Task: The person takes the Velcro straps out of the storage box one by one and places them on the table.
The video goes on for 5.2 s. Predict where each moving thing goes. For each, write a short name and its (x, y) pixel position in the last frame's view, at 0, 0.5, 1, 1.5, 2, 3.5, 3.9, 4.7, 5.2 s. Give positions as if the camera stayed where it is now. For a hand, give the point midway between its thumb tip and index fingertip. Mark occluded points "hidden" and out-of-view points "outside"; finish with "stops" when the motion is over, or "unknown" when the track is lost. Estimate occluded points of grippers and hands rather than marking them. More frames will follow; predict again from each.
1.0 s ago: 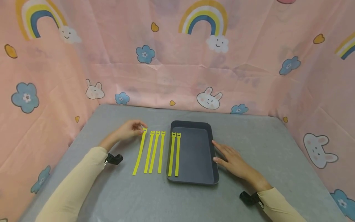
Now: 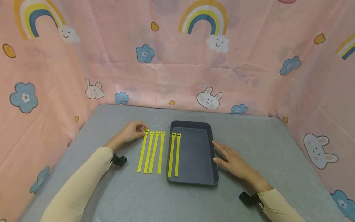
yellow Velcro strap: (177, 155) (177, 155) (177, 155) (177, 155) (177, 155) (184, 156) (191, 156) stops
left hand: (152, 131) (153, 133) (152, 133) (158, 122) (185, 122) (202, 137) (207, 138) (203, 131) (200, 135)

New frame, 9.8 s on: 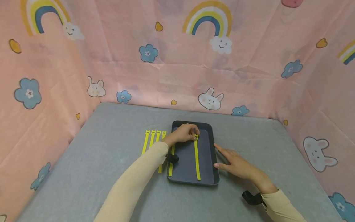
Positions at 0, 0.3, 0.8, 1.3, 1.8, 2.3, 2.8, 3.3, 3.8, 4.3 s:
yellow Velcro strap: (197, 157) (197, 157) (198, 155) (197, 153) (197, 149) (196, 143) (193, 140) (180, 139) (163, 137) (151, 137)
left hand: (203, 136) (203, 135) (203, 134) (203, 131) (204, 126) (204, 122) (201, 116) (188, 114) (169, 113) (157, 113)

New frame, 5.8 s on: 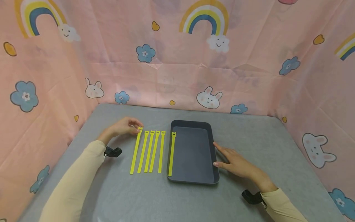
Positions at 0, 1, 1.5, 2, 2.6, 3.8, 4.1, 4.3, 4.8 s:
left hand: (147, 129) (148, 132) (147, 132) (149, 125) (170, 121) (191, 138) (190, 139) (190, 139) (195, 141)

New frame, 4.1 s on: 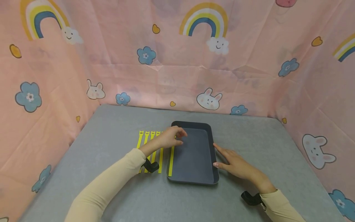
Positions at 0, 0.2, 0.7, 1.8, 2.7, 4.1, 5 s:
yellow Velcro strap: (172, 155) (172, 155) (172, 156) (179, 157) (182, 154) (192, 157) (192, 156)
left hand: (190, 140) (190, 139) (195, 141) (202, 142) (191, 143) (202, 136) (199, 137)

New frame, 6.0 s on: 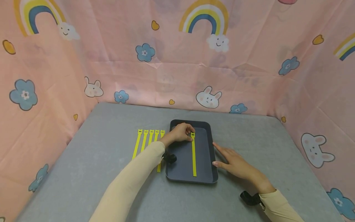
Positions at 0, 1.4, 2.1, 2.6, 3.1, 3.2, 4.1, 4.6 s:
yellow Velcro strap: (194, 155) (195, 154) (195, 154) (195, 153) (195, 148) (195, 147) (188, 136) (171, 130)
left hand: (198, 136) (199, 134) (200, 134) (201, 130) (201, 126) (202, 124) (195, 118) (175, 109)

